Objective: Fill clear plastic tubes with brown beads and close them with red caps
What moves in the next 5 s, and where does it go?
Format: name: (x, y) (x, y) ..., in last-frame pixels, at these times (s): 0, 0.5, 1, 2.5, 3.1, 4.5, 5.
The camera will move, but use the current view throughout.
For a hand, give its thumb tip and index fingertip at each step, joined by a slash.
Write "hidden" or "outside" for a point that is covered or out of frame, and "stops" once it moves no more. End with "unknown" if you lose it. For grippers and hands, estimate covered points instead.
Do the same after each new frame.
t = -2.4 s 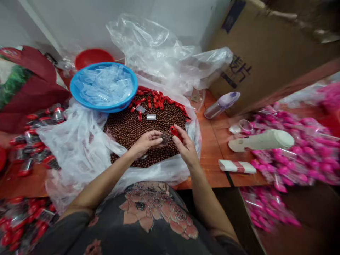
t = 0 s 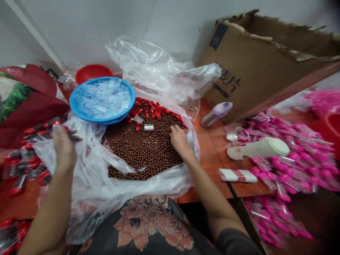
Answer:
clear plastic tube: (149, 127) (149, 127) (147, 134) (166, 141) (172, 144) (167, 152) (166, 151)
red cap: hidden (170, 121) hidden (182, 147) (188, 149) (174, 146) (174, 148)

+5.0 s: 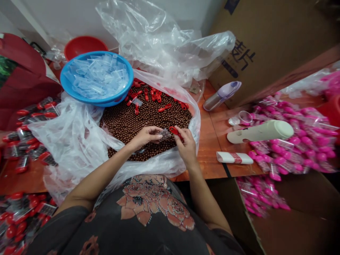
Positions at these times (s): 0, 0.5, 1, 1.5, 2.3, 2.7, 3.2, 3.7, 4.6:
clear plastic tube: (165, 133) (164, 134) (161, 143) (157, 143) (148, 144) hidden hidden hidden hidden
red cap: (174, 130) (168, 132) (166, 138) (161, 136) (148, 136) hidden hidden hidden hidden
clear plastic tube: (138, 102) (138, 102) (138, 102) (138, 102) (138, 102) (138, 102) (139, 102) (156, 123) (167, 118)
red cap: (165, 108) (165, 108) (165, 108) (165, 108) (165, 108) (162, 110) (171, 115) (179, 132) (183, 131)
left hand: (163, 137)/(164, 132) (164, 138)/(164, 133) (162, 127)/(167, 134) (157, 126)/(164, 128) (148, 129)/(153, 131) (61, 88)/(78, 95) (142, 101)/(139, 100) (154, 125)/(158, 120) (166, 121)/(167, 117)
right hand: (176, 135)/(174, 125) (169, 140)/(169, 129) (157, 148)/(163, 132) (168, 135)/(171, 130) (145, 150)/(146, 132) (161, 116)/(158, 110) (165, 122)/(163, 121) (181, 135)/(178, 128) (184, 132)/(184, 126)

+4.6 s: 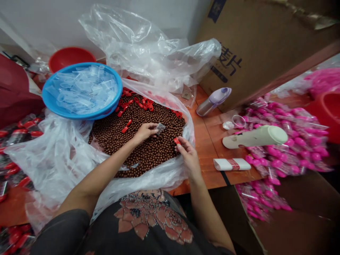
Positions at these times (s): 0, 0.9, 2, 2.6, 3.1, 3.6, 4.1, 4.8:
clear plastic tube: (160, 128) (168, 135) (158, 138) (169, 138) (165, 145) (158, 146) (157, 148) (144, 159)
red cap: (177, 141) (181, 140) (180, 140) (182, 140) (170, 142) (169, 142) (158, 145) (149, 153)
left hand: (158, 131)/(160, 127) (167, 138)/(168, 132) (158, 140)/(160, 137) (167, 139)/(169, 135) (164, 148)/(166, 141) (156, 150)/(158, 142) (155, 151)/(156, 143) (146, 143)/(153, 142)
right hand: (178, 143)/(178, 136) (182, 143)/(181, 138) (181, 142)/(180, 136) (183, 143)/(182, 137) (173, 144)/(172, 136) (172, 143)/(169, 138) (157, 153)/(157, 139) (149, 161)/(152, 145)

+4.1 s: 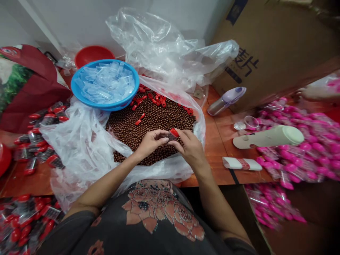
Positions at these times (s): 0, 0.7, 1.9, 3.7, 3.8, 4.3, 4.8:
clear plastic tube: (171, 137) (158, 147) (146, 153) hidden hidden hidden hidden
red cap: (174, 132) (164, 140) (146, 145) hidden hidden hidden hidden
left hand: (169, 140)/(170, 133) (161, 132)/(167, 132) (148, 137)/(151, 143) unknown
right hand: (172, 141)/(172, 129) (163, 148)/(167, 134) (145, 158)/(147, 145) unknown

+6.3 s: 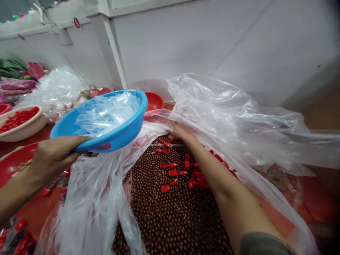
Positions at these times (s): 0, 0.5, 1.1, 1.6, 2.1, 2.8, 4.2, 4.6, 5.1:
blue bowl of clear tubes: (101, 122) (103, 117) (99, 116) (125, 111) (129, 120) (134, 130) (145, 127) stops
clear plastic tube: hidden hidden hidden (163, 177) (163, 177) (175, 196) (181, 220) stops
clear plastic tube: hidden hidden hidden (156, 170) (161, 190) stops
clear plastic tube: hidden hidden hidden (176, 164) (181, 169) (190, 177) stops
left hand: (83, 148)/(94, 141) (77, 143)/(87, 138) (82, 140)/(82, 133) (105, 135)/(106, 130) unknown

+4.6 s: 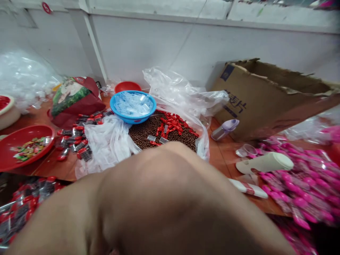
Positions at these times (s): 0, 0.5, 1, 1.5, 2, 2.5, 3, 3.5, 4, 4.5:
clear plastic tube: (164, 140) (164, 140) (162, 143) (150, 151) (169, 152) (165, 147) (150, 145) (157, 148) (162, 149) (158, 154)
red cap: (155, 144) (155, 144) (155, 144) (155, 144) (155, 144) (155, 144) (156, 142) (161, 143) (163, 144) (162, 149)

